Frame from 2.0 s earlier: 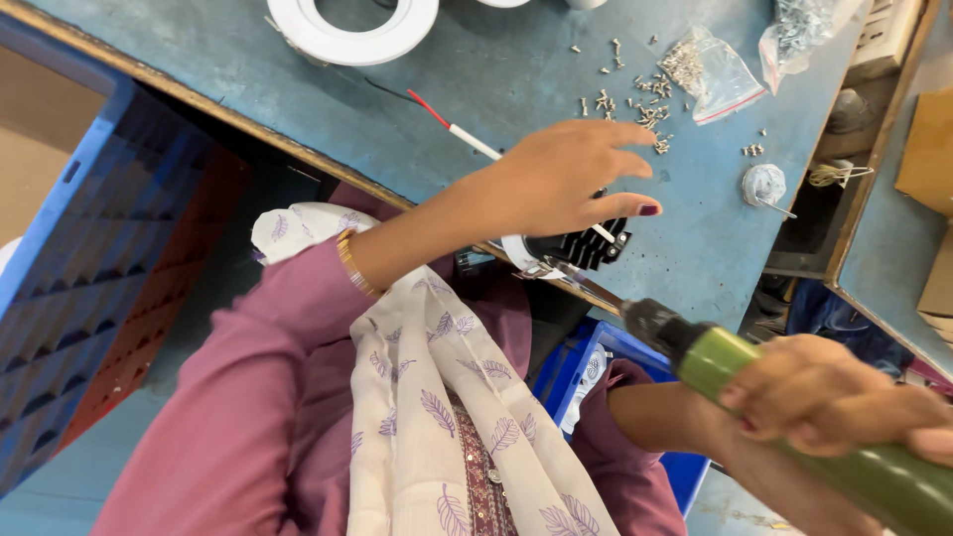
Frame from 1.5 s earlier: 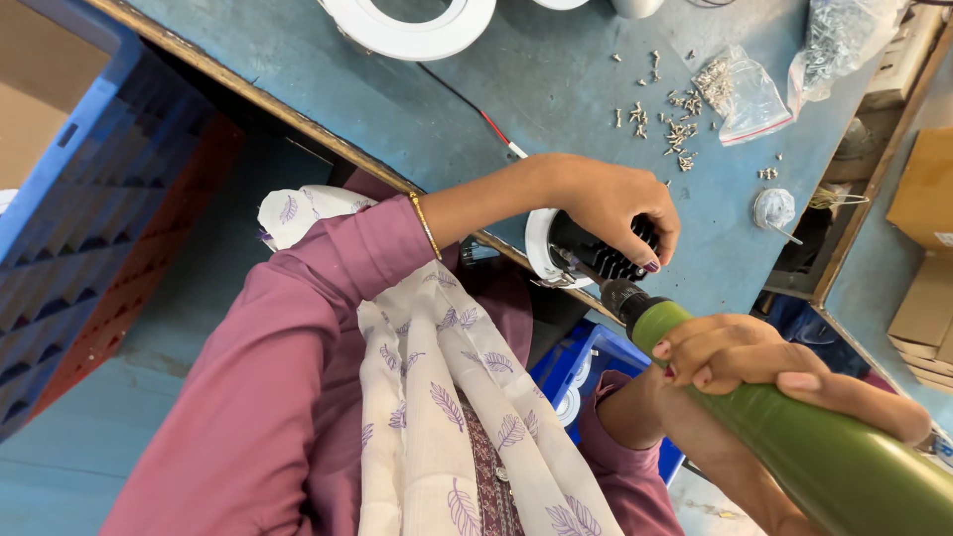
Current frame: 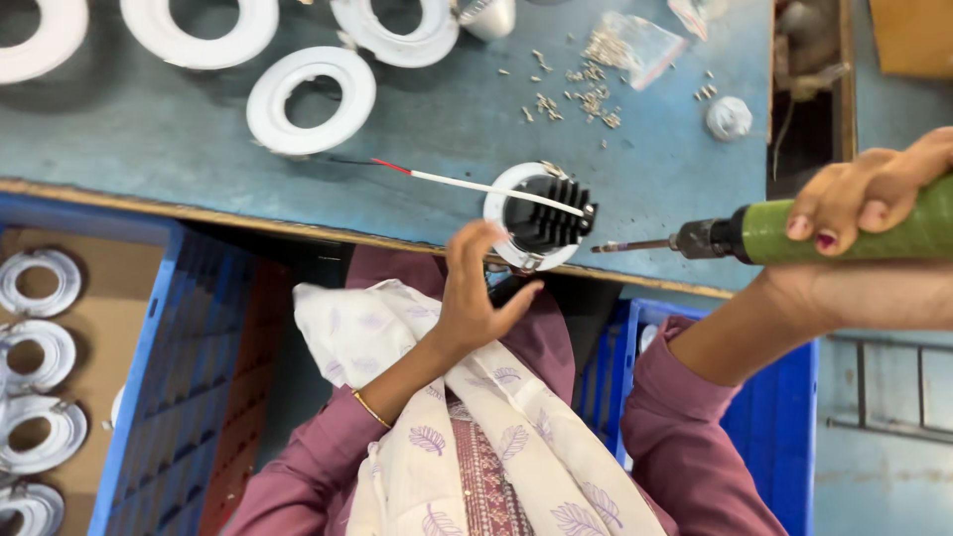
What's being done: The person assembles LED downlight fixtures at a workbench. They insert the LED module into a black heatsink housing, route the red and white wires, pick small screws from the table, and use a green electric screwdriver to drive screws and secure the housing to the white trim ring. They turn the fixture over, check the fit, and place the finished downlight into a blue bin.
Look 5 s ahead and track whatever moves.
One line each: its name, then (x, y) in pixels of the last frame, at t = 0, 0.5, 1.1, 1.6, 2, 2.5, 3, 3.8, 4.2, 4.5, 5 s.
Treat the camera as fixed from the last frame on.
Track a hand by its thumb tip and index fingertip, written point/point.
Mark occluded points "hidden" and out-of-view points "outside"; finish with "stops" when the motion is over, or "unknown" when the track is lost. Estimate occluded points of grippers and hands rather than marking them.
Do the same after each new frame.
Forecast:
LED downlight with black heatsink and white trim ring: (539, 216) (551, 219) (553, 226) (538, 221) (546, 217) (546, 217) (546, 217) (546, 217) (546, 217) (546, 217) (551, 232)
green electric screwdriver: (864, 225) (913, 269) (890, 304) (858, 303) (862, 308) (866, 303) (842, 312) (867, 303) (860, 288) (831, 292) (762, 307)
small silver screw: hidden hidden hidden hidden hidden hidden (527, 117) (581, 252) (579, 245) hidden hidden
left hand: (536, 278)/(498, 227) (572, 242)/(531, 175) (511, 233)/(594, 206) (500, 217)/(582, 228) (511, 185)/(583, 171) (512, 130)/(521, 117) (535, 116)/(533, 110) (571, 259)/(582, 231) (565, 250)/(582, 214) (546, 236)/(563, 173) (601, 196)/(603, 217)
right hand: outside/(905, 214) outside/(902, 241) outside/(915, 260) outside/(869, 272) outside/(865, 280) outside/(865, 270) outside/(873, 267) (943, 312)/(916, 333) outside/(916, 292) (940, 370)/(872, 268) (875, 414)/(745, 265)

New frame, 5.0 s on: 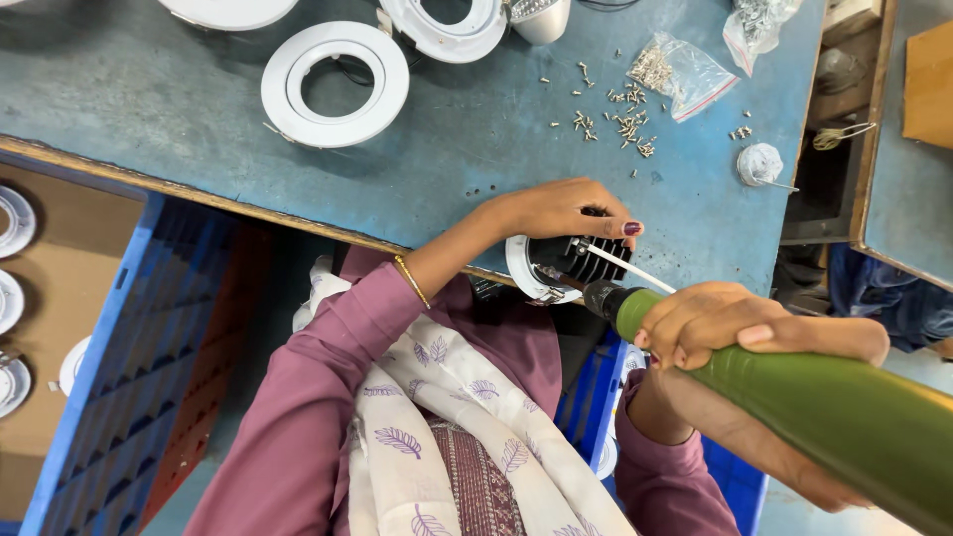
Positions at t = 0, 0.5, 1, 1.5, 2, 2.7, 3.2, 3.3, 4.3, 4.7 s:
green electric screwdriver: (789, 390) (768, 376) (747, 372) (890, 374) (880, 399) (860, 414) (854, 421) (858, 424) (836, 403) (837, 402)
left hand: (630, 232)/(622, 247) (637, 223)/(609, 235) (631, 225)/(626, 229) (590, 110)/(592, 113) (562, 124)/(559, 105) (568, 113)/(567, 105) (545, 109)/(559, 93) (541, 114)/(556, 98) (541, 110)/(544, 102) (548, 105)/(542, 100)
right hand: (890, 524)/(779, 344) (851, 521)/(755, 335) (809, 515)/(733, 325) outside/(901, 382) outside outside/(943, 392) outside/(921, 400) outside/(915, 397) (950, 491)/(887, 384) outside/(885, 372)

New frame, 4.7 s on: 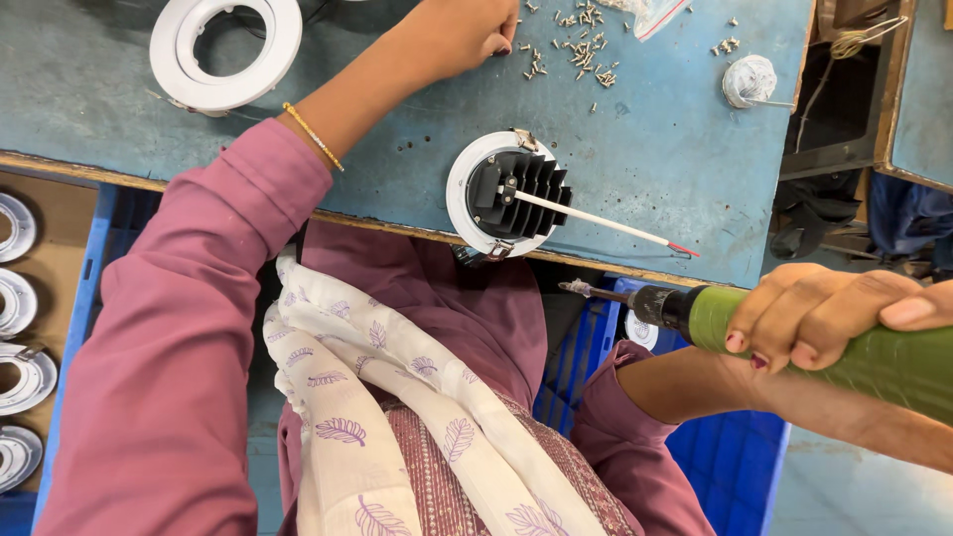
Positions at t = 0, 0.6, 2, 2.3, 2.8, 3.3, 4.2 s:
LED downlight with black heatsink and white trim ring: (508, 195) (508, 195) (518, 203) (521, 208) (527, 213) (527, 205) (545, 203)
green electric screwdriver: (834, 342) (893, 355) (829, 377) (825, 368) (792, 382) (820, 352) (846, 345)
small silver screw: (503, 51) (536, 256) hidden hidden hidden hidden hidden
left hand: (507, 41)/(501, 36) (539, 261)/(527, 240) (544, 174)/(565, 101) (541, 179)/(558, 174) (538, 183)/(552, 173) (540, 175)/(559, 166) (568, 148)/(579, 162)
right hand: outside/(892, 304) outside/(931, 355) (893, 501)/(844, 334) (875, 486)/(823, 326) (825, 451)/(792, 328) (877, 468)/(793, 290) (910, 489)/(843, 291)

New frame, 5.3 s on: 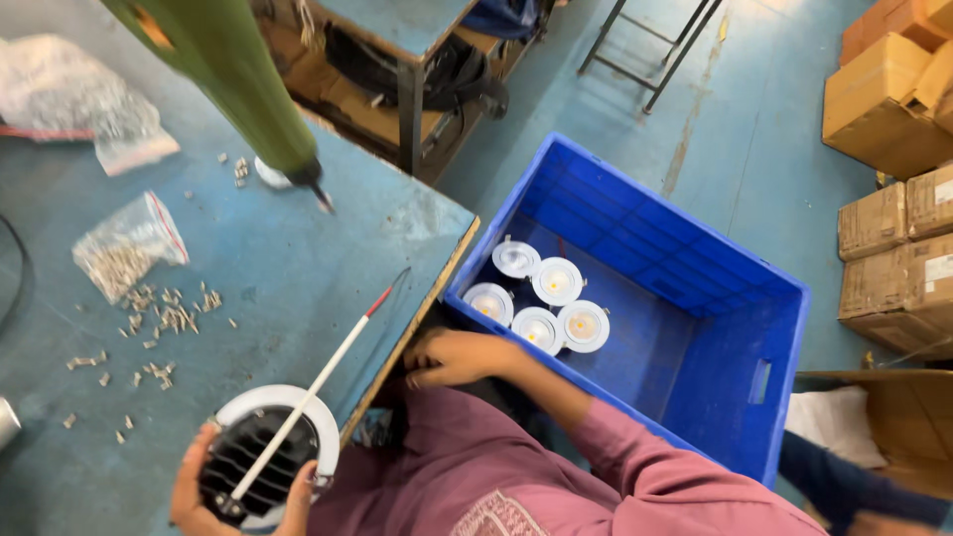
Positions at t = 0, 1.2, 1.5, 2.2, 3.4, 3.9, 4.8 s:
LED downlight with black heatsink and white trim ring: (268, 459) (273, 443) (273, 443) (273, 443) (273, 443) (291, 477) (423, 369)
left hand: (316, 463)/(194, 441) outside outside outside outside outside (405, 411)/(316, 396)
right hand: (419, 392)/(410, 367) (354, 408)/(334, 389) (353, 392)/(333, 373) (365, 375)/(346, 353) (365, 465)/(336, 398) (295, 487)/(257, 394) (485, 309)/(430, 329)

